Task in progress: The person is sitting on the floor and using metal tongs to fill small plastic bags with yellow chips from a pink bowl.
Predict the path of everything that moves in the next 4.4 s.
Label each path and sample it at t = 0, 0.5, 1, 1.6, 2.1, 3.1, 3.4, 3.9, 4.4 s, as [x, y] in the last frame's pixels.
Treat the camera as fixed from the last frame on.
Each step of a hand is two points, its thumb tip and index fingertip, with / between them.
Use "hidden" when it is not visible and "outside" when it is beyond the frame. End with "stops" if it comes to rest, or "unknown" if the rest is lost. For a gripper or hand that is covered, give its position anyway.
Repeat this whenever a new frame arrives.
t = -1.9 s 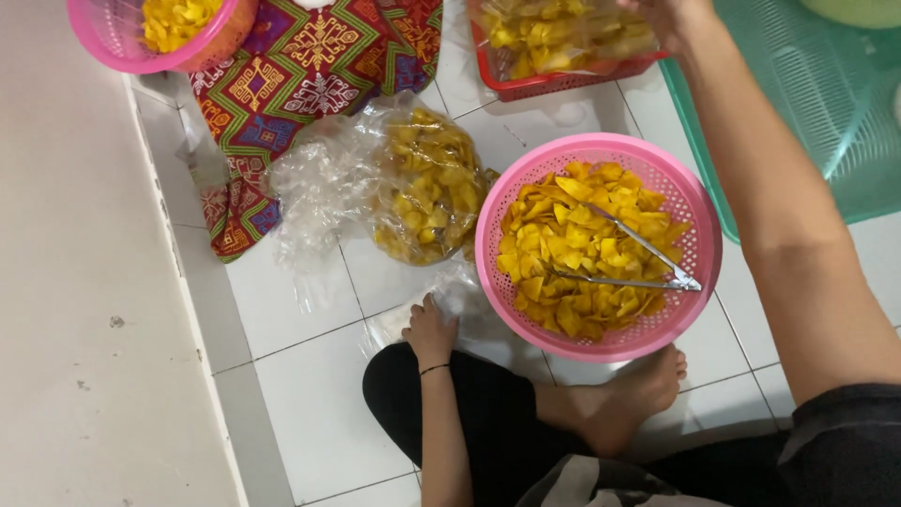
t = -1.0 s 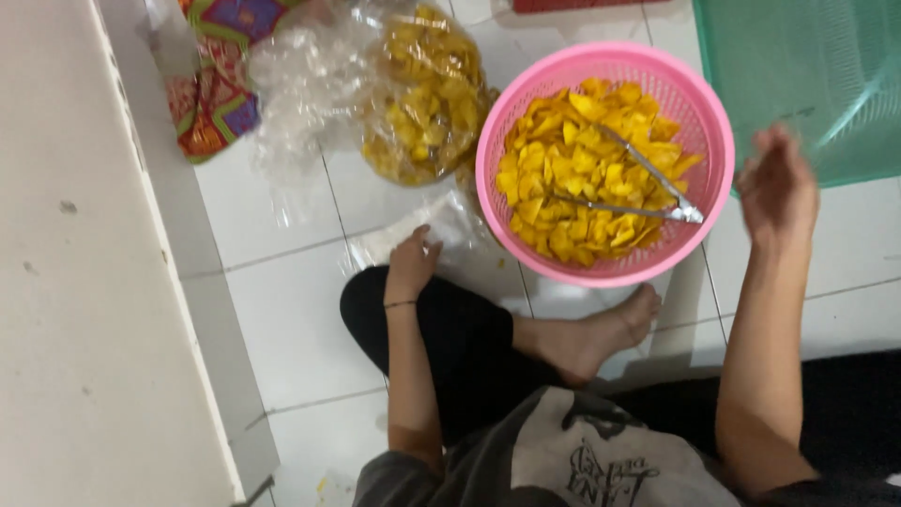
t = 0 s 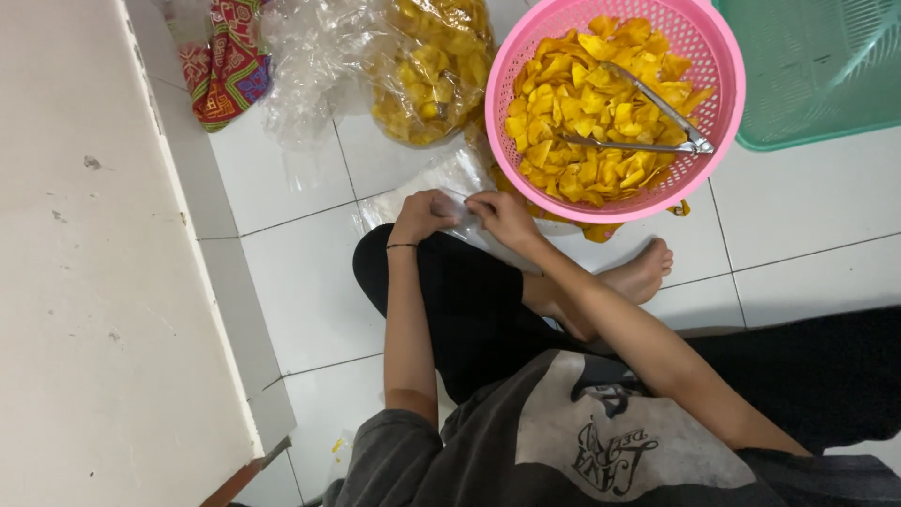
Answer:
small clear plastic bag: [462, 208] [468, 205] [462, 203] [457, 180] [461, 187] [571, 137] [588, 127] [645, 129] [633, 147]
stack of clear plastic bags: [448, 197] [447, 195] [451, 217] [446, 208] [442, 205] [461, 227] [465, 223] [445, 201] [445, 201]
left hand: [455, 224]/[451, 205] [453, 212]/[449, 200] [445, 215]/[448, 221] [454, 208]/[431, 158] [447, 209]/[439, 194] [418, 197]/[409, 175] [385, 185]/[404, 171] [513, 217]/[514, 193] [535, 198]/[541, 174]
right hand: [470, 206]/[465, 208] [491, 206]/[487, 203] [480, 198]/[486, 193] [478, 203]/[471, 186] [479, 195]/[479, 186] [556, 203]/[556, 180] [595, 184]/[592, 161] [648, 181]/[650, 157] [697, 177]/[739, 136]

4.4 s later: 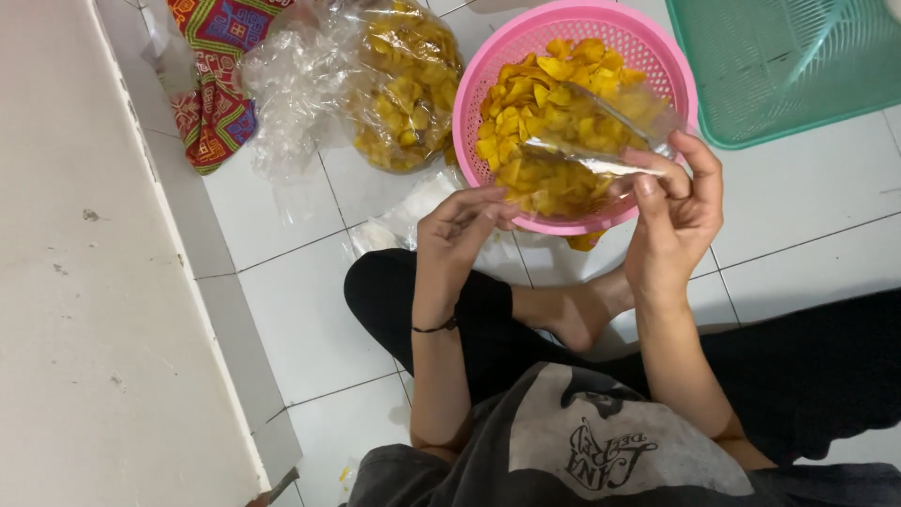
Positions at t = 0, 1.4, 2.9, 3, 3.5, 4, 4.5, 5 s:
small clear plastic bag: [584, 155] [531, 179] [435, 196] [438, 193] [446, 197] [471, 211] [479, 227] [487, 224]
left hand: [496, 210]/[502, 187] [521, 232]/[496, 222] [403, 183]/[380, 142] [404, 182]/[378, 142] [384, 197]/[377, 151] [428, 203]/[401, 141] [445, 222]/[417, 148] [432, 202]/[407, 161]
right hand: [648, 179]/[683, 137] [545, 245]/[596, 186] [542, 257]/[522, 238] [542, 254]/[526, 242] [550, 258]/[517, 241] [533, 275]/[500, 238] [534, 318]/[497, 251] [556, 297]/[540, 235]

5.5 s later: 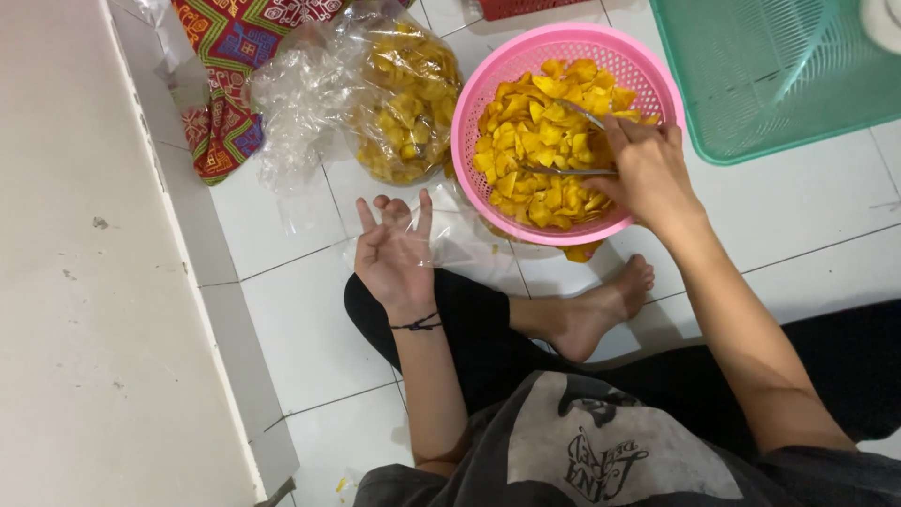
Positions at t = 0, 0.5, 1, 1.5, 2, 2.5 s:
metal tongs: [594, 148] [624, 140] [620, 144] [709, 154] [625, 204] [697, 165]
small clear plastic bag: [443, 239] [437, 240] [445, 238] [464, 219] [512, 206] [497, 205]
single yellow chip: hidden hidden hidden hidden [511, 213] [456, 207]
left hand: [385, 228]/[359, 195] [368, 232]/[349, 200] [380, 230]/[362, 199] [402, 204]/[386, 170] [462, 195]/[439, 153] [428, 205]/[413, 173]
right hand: [593, 187]/[608, 117] [641, 144]/[630, 122] [630, 156]/[617, 131] [710, 160]/[709, 142] [625, 198]/[614, 189] [713, 166]/[711, 145]

